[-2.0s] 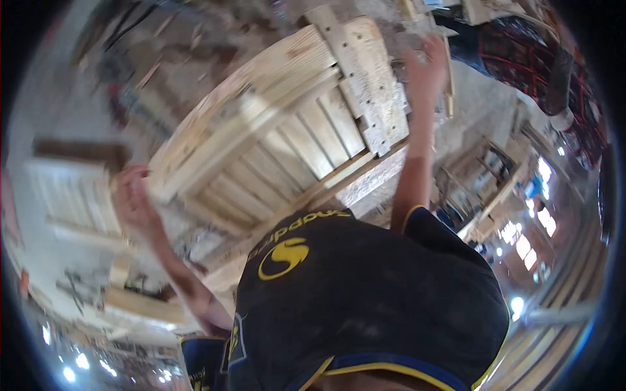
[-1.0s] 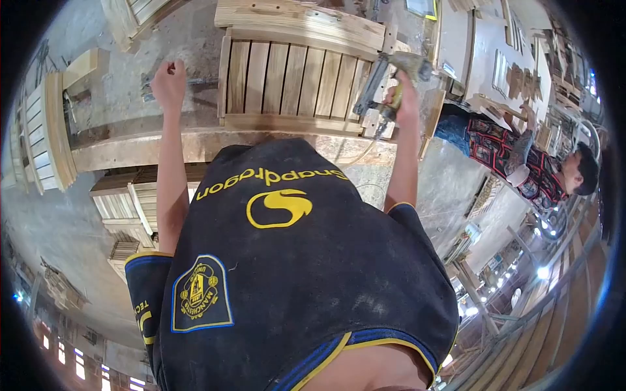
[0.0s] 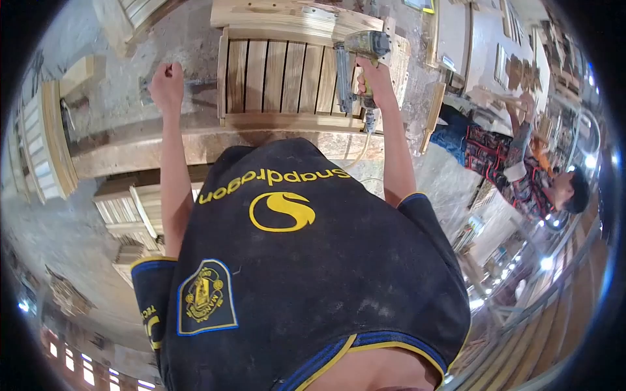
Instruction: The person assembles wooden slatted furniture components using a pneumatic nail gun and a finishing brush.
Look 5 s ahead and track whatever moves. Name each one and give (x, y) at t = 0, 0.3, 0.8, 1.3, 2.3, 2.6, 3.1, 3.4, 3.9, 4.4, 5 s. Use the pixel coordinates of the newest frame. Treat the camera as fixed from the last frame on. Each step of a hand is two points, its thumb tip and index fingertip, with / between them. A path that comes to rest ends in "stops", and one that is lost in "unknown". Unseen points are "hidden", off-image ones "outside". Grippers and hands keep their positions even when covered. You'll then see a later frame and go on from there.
pneumatic nail gun: (360, 64) (365, 37) (370, 45) (373, 42) (286, 47) (268, 46) (243, 70) (241, 138) (262, 139) (280, 140) (332, 142)
left hand: (175, 65)/(173, 68) (181, 68)/(176, 62) (201, 68)/(195, 63) (183, 71)/(182, 61) (174, 64)/(173, 68) (175, 63)/(174, 68) (182, 64)/(179, 73) (185, 63)/(179, 74) (181, 60)/(176, 70) stops
right hand: (358, 60)/(356, 66) (344, 60)/(346, 66) (340, 54)/(345, 58) (352, 59)/(355, 66) (294, 50)/(298, 56) (279, 47)/(287, 59) (257, 72)/(266, 75) (265, 153)/(256, 130) (286, 156)/(278, 134) (302, 156)/(296, 133) (341, 158)/(344, 137)

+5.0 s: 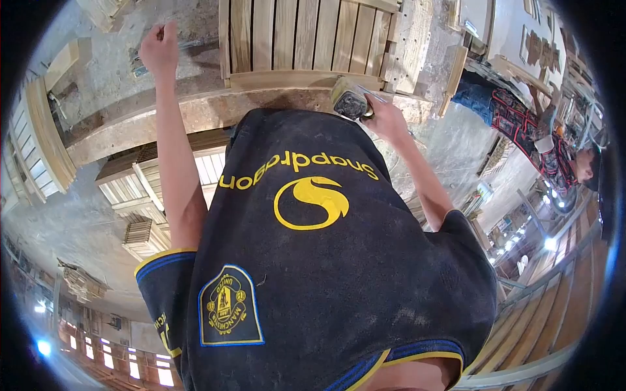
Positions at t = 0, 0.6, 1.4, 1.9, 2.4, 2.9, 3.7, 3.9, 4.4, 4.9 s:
pneumatic nail gun: (354, 101) (384, 101) (434, 84) (446, 56) (449, 65) stops
slatted wooden panel: (305, 37) (305, 37) (305, 37) (305, 37) (305, 37) (304, 31) (325, 21) (322, 3) (48, 135) (29, 156)
left hand: (172, 22)/(168, 30) (171, 23)/(167, 32) (179, 27)/(173, 36) outside unknown
right hand: (363, 118)/(365, 96) (387, 119)/(393, 98) (425, 94)/(432, 89) (448, 53)/(457, 56) unknown

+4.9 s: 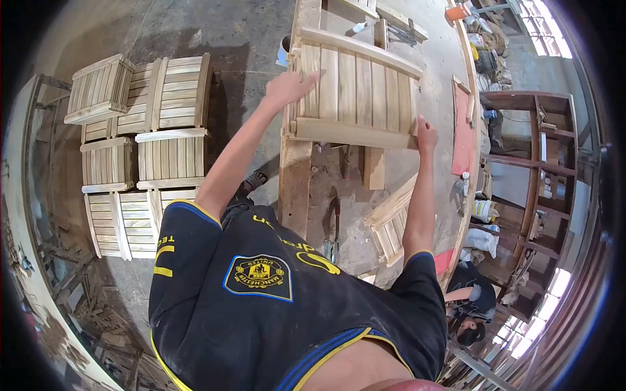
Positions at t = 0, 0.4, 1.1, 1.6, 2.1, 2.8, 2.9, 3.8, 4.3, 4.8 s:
slatted wooden panel: (357, 90) (342, 99) (342, 99) (346, 101) (357, 102) stops
slatted wooden panel with pale rail: (394, 225) (394, 225) (394, 225) (394, 225) (394, 225) (402, 221) (400, 220) (411, 226) (391, 292) (329, 309)
left hand: (319, 75)/(296, 94) (300, 139)/(291, 117) (299, 136)/(298, 119) (299, 142)/(299, 113) (399, 240)/(396, 236) (272, 198)/(265, 201) (268, 202)/(261, 207) (367, 229)/(361, 229) (405, 267)/(402, 254) (370, 310)/(363, 298)
right hand: (419, 118)/(421, 126) (399, 147)/(403, 131) (403, 146)/(405, 136) (400, 175)/(412, 171) (348, 279)/(344, 277) (399, 228)/(393, 226) (399, 233)/(392, 232) (409, 246)/(407, 246) (383, 332)/(385, 329) (336, 334)/(334, 331)

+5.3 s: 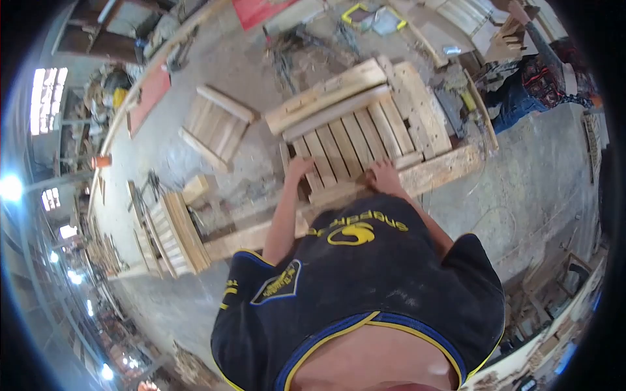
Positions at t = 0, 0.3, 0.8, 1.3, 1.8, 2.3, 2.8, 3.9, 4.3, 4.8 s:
pneumatic nail gun: (458, 101) (458, 101) (458, 101) (458, 101) (458, 101) (458, 101) (458, 101) (429, 98) (392, 104) (392, 104)
long red-handled toggle clamp: (245, 198) (245, 198) (245, 198) (247, 194) (278, 177) (275, 179) stops
left hand: (313, 159)/(304, 166) (298, 185)/(291, 185) (240, 183)/(240, 185) (206, 207)/(215, 201) (289, 156)/(288, 156) (270, 30)/(258, 27) (262, 58)/(272, 67) (270, 170)/(272, 178) (261, 170)/(266, 172) (261, 169)/(266, 172)
right hand: (369, 174)/(373, 169) (372, 168)/(373, 165) (372, 167)/(376, 164) (372, 169)/(375, 166) (372, 160)/(375, 159) outside (342, 31)/(344, 36) (427, 89)/(430, 93) (390, 98)/(394, 104) (389, 100)/(394, 105)

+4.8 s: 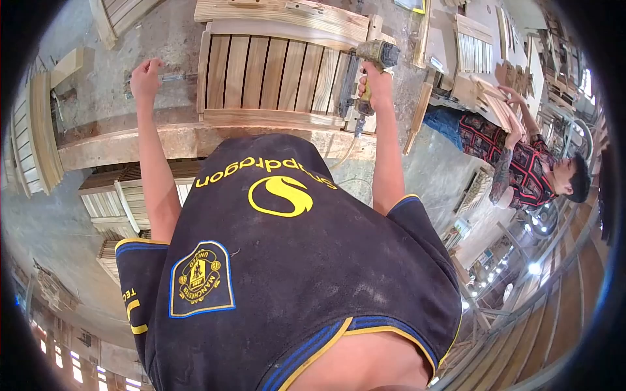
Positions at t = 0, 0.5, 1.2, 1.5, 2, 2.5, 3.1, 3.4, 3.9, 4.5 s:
pneumatic nail gun: (367, 72) (340, 59) (280, 43) (251, 38) (235, 43) (223, 131) (260, 135) (258, 135) (314, 137) (341, 137)
right hand: (364, 63)/(363, 71) (336, 54)/(335, 61) (273, 41)/(278, 46) (242, 37)/(248, 41) (227, 44)/(236, 49) (234, 146)/(234, 125) (273, 149)/(271, 129) (273, 150)/(271, 130) (323, 154)/(324, 133) (343, 153)/(348, 139)

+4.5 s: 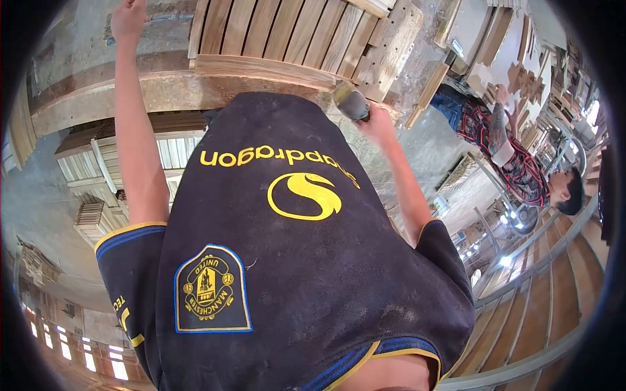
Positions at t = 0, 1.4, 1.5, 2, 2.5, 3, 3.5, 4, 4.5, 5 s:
pneumatic nail gun: (352, 102) (421, 82) (421, 81) (421, 81) (421, 81) (421, 81) (421, 81) hidden hidden hidden
slatted wooden panel with pale rail: (284, 31) (284, 31) (284, 31) (284, 31) (284, 31) (284, 23) (288, 22) outside hidden hidden
long red-handled toggle clamp: hidden hidden (148, 31) (110, 31) stops
left hand: outside/(141, 4) (151, 12)/(141, 22) (165, 0)/outside unknown
right hand: (352, 119)/(359, 104) (426, 81)/(419, 80) (429, 72)/(429, 75) outside outside outside (348, 88)/(358, 81) (327, 47)/(321, 47) unknown

